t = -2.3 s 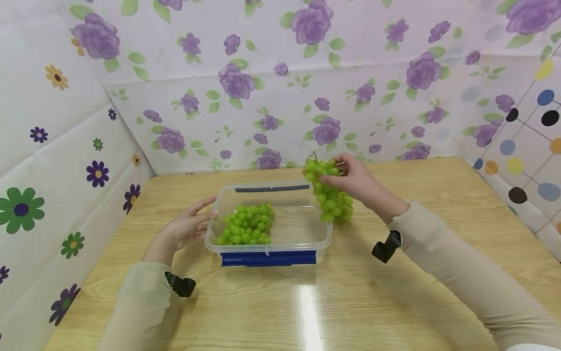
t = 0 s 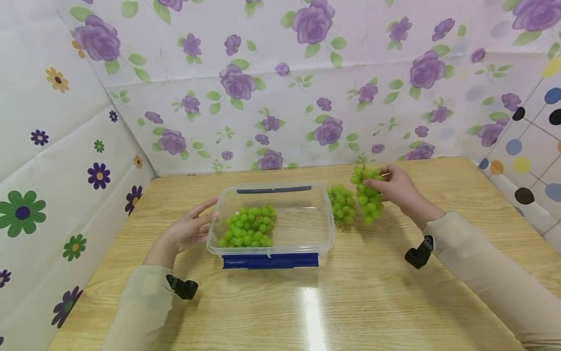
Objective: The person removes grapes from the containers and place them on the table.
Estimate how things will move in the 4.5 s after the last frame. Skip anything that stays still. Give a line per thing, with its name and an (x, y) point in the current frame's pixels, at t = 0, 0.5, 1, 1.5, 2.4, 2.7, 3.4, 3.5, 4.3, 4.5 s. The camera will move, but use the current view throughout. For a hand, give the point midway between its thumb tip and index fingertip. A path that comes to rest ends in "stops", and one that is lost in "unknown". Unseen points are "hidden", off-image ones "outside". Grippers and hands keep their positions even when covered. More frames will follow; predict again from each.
large bunch of green grapes: (368, 193) (369, 196) (372, 199) (373, 202) stops
right hand: (365, 175) (365, 178) (366, 181) (366, 185) stops

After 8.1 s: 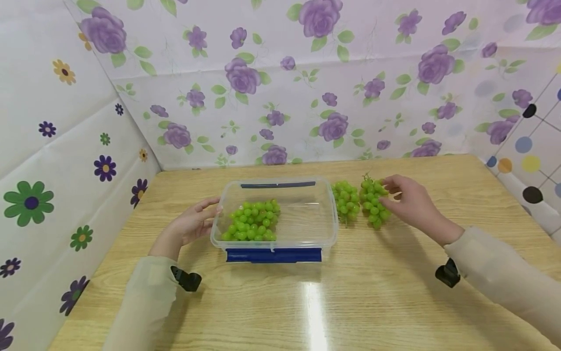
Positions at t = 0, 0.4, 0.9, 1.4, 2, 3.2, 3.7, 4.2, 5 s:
right hand: (373, 191) (367, 191) (357, 192) (342, 191) (328, 190) (308, 192) (299, 195) (292, 197) (285, 198)

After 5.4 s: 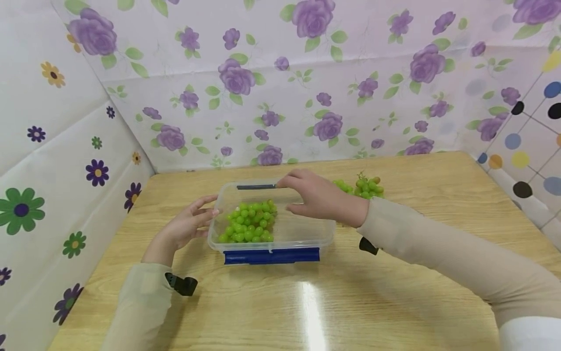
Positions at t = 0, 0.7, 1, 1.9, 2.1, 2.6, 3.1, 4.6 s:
right hand: (278, 197) (268, 186) (262, 181) (248, 179) (246, 182) (244, 185) (243, 191) (244, 208)

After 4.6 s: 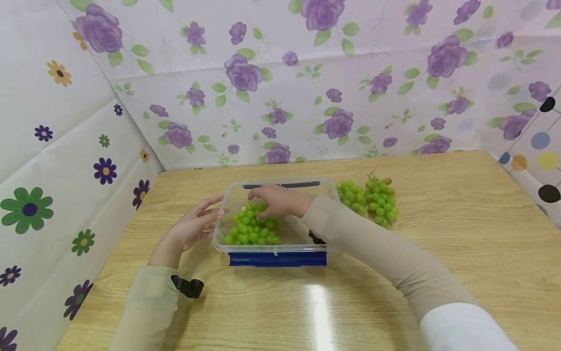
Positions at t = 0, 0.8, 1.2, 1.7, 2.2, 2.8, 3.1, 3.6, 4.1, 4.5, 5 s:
right hand: (250, 208) (253, 212) (256, 212) (260, 214) (261, 215) (265, 214) (267, 211) stops

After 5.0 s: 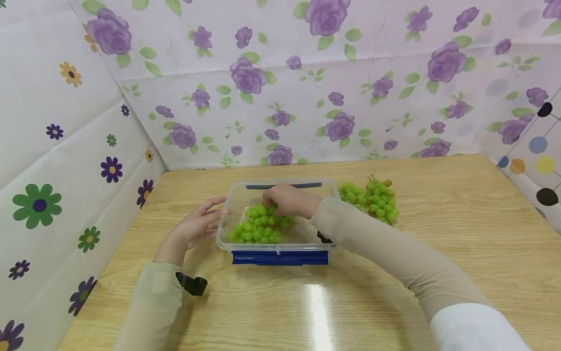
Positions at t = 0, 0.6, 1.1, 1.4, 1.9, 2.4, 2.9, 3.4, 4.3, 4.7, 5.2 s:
small bunch of green grapes: (266, 215) (267, 215) (269, 215) (269, 214) (270, 212) (270, 208) (273, 206) (277, 202) (283, 201) (285, 200) (291, 195)
right hand: (271, 210) (270, 207) (270, 205) (269, 206) (270, 203) (272, 198) (272, 196) (279, 193) (285, 194) (289, 194) (297, 191)

